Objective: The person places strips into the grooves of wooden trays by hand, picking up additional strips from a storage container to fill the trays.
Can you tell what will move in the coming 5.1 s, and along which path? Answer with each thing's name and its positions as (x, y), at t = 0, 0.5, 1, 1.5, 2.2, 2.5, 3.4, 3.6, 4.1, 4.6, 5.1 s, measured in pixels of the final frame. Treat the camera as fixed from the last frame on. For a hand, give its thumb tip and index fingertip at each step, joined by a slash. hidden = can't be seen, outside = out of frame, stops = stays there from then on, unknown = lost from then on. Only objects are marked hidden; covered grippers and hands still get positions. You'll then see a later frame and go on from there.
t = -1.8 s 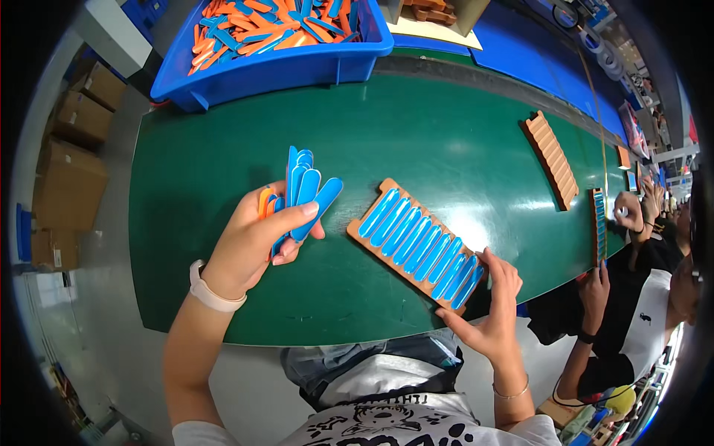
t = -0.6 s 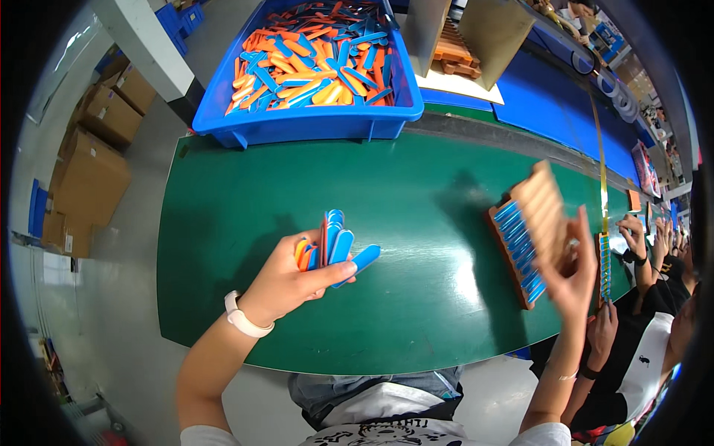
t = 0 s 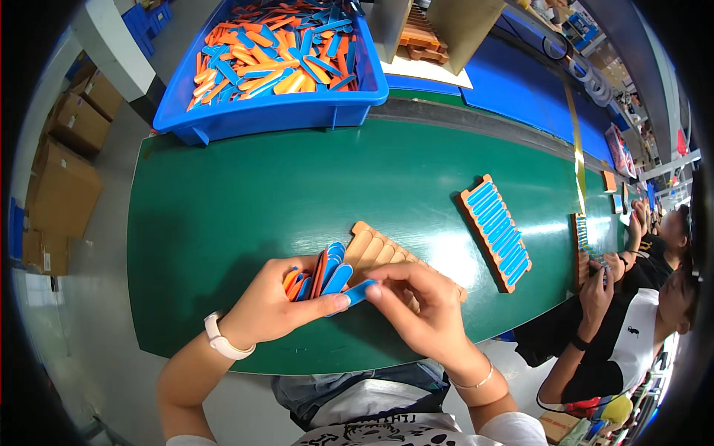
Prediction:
grooved wooden tray: (495, 234) (495, 234) (489, 226) (494, 231) (481, 228) stops
bunch of blue and orange strips: (321, 277) (300, 233) (291, 240) (287, 235) (325, 270) (321, 264) (325, 262) (321, 257) stops
blue strip: (357, 293) (355, 259) (357, 252) stops
blue strip: hidden hidden hidden hidden (351, 267) (392, 240) (368, 260) (368, 260) (368, 260) (368, 260) (375, 250)
blue strip: hidden hidden hidden hidden hidden hidden (400, 264) (386, 267) (378, 266) stops
blue strip: hidden hidden hidden hidden hidden hidden hidden hidden (388, 256) (382, 279) (380, 274)
left hand: (349, 298)/(339, 291) (319, 253)/(311, 255) (316, 257)/(309, 255) (312, 252)/(304, 248) (354, 290)/(337, 293) (348, 279)/(335, 284) (341, 275)/(340, 280) (337, 269)/(340, 272) (338, 273)/(338, 272) (329, 267)/(328, 272) (337, 269)/(329, 280)
right hand: (369, 305)/(375, 267) (373, 239)/(381, 225) (487, 264)/(500, 242) (501, 288)/(510, 262) (360, 252)/(351, 247) (399, 220)/(400, 219) (406, 260)/(408, 245) (395, 259)/(405, 236) (416, 241)/(419, 234) (402, 261)/(413, 244) (381, 256)/(397, 239)

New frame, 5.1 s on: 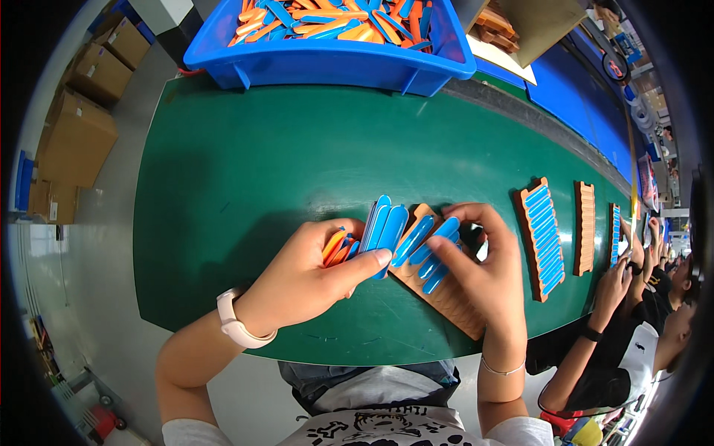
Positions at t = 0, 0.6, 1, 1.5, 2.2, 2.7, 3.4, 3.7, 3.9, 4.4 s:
bunch of blue and orange strips: (373, 234) (372, 232) (372, 233) (374, 232) (379, 251) (379, 243) (383, 272) (382, 262) (377, 255) (381, 248)
blue strip: (435, 240) (461, 222) (427, 241) stops
blue strip: hidden hidden hidden hidden (411, 253) (451, 271) (456, 275) stops
blue strip: hidden hidden hidden hidden hidden hidden (409, 287) (484, 274) (459, 284) hidden
left hand: (392, 256)/(376, 266) (389, 252)/(374, 266) (387, 252)/(373, 265) (391, 252)/(376, 263) (405, 279)/(391, 268) (394, 268)/(389, 270) (406, 303)/(401, 290) (406, 289)/(407, 282) (402, 279)/(400, 271) (403, 281)/(403, 278)
right hand: (432, 244)/(450, 228) (455, 226)/(466, 223) (429, 250)/(438, 201) (448, 262)/(458, 213) (425, 251)/(424, 227) (471, 254)/(478, 248) (422, 280)/(424, 255) (496, 267)/(501, 255) (474, 271)/(485, 254) (439, 283)/(437, 271)

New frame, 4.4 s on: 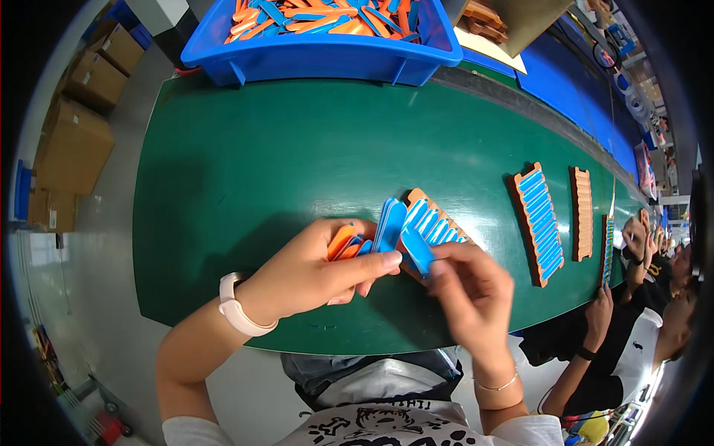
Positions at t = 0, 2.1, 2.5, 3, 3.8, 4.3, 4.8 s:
bunch of blue and orange strips: (375, 234) (380, 266) (373, 254) (373, 247) (374, 260) (369, 249) (362, 240)
blue strip: (417, 249) (466, 277) stops
blue strip: hidden (417, 277) (516, 264) (509, 272) (479, 285) stops
blue strip: hidden hidden hidden hidden (403, 272) (517, 277) (483, 300)
left hand: (398, 265)/(399, 263) (406, 295)/(388, 290) (399, 273)/(406, 263) (396, 267)/(394, 263) (406, 289)/(387, 288) (404, 286)/(392, 278) (394, 270)/(382, 267)
right hand: (435, 268)/(432, 256) (419, 294)/(429, 273) (516, 267)/(514, 267) (509, 273)/(510, 268) (396, 304)/(413, 271) (510, 282)/(522, 250) (482, 293)/(508, 257)

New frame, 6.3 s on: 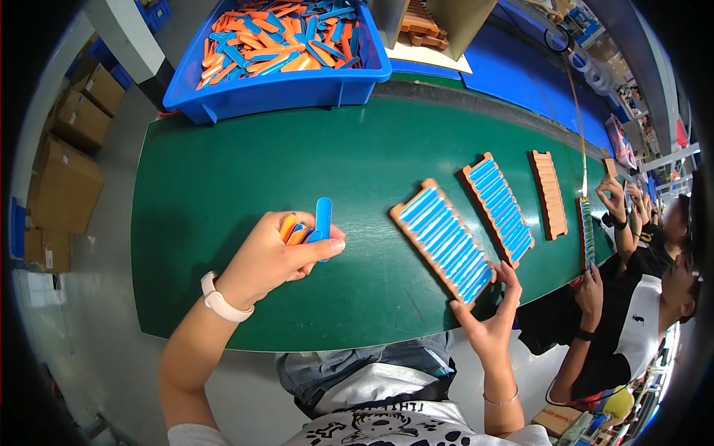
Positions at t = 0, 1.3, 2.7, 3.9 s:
grooved wooden tray: (444, 244) (478, 226) stops
grooved wooden tray: (549, 195) (377, 250) (368, 245) (368, 245)
bunch of blue and orange strips: (310, 229) (299, 210) (293, 237) (294, 234)
left hand: (341, 249)/(336, 245) (328, 220)/(319, 223) (309, 214)/(330, 200) (297, 212)/(312, 192)
right hand: (453, 306)/(504, 267) (393, 300)/(416, 237) (356, 197)/(355, 196) (332, 251)/(316, 211)

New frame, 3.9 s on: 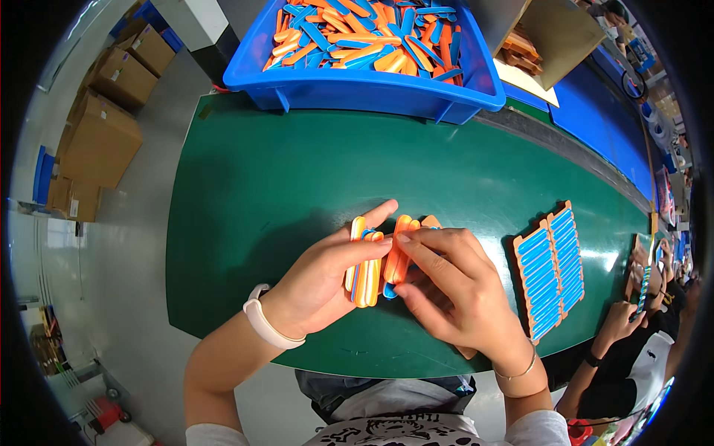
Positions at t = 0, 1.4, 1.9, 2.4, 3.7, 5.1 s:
bunch of blue and orange strips: (370, 262) (379, 271) (388, 249) (381, 236) (385, 235) (388, 251)
blue strip: hidden (441, 262) (452, 263) (438, 255) (421, 284) (439, 283)
left hand: (381, 241)/(391, 210) (418, 280)/(418, 266) (406, 255)/(402, 252) (396, 238)/(376, 248) (401, 241)/(383, 251) (410, 259)/(389, 265)
right hand: (409, 288)/(406, 247) (457, 248)/(458, 222) (467, 249)/(469, 241) (456, 242)/(461, 236) (434, 263)/(457, 238) (460, 266)/(473, 254)

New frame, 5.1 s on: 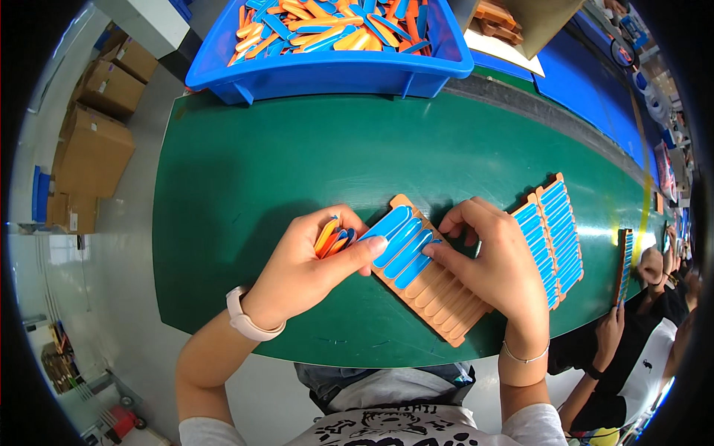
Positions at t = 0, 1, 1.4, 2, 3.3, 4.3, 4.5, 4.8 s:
bunch of blue and orange strips: (355, 234) (370, 267) (365, 268) (339, 243) (354, 232) (366, 238) (375, 261) (360, 224)
blue strip: hidden hidden (415, 256) hidden (425, 274) stops
blue strip: hidden hidden hidden (378, 242) (444, 272) (438, 282) (438, 285) (437, 289)
blue strip: hidden hidden hidden hidden hidden hidden (422, 265) (496, 240)
left hand: (378, 241)/(358, 249) (393, 285)/(390, 195) (388, 281)/(402, 249) (373, 249)/(385, 224) (382, 243)/(389, 217) (393, 257)/(395, 239) (404, 279)/(402, 265) (390, 237)/(390, 243)
right hand: (439, 247)/(453, 234) (435, 260)/(447, 245) (445, 239)/(439, 234) (426, 264)/(418, 241) (448, 257)/(468, 243) (441, 254)/(458, 244) (418, 278)/(423, 259) (497, 238)/(490, 223)

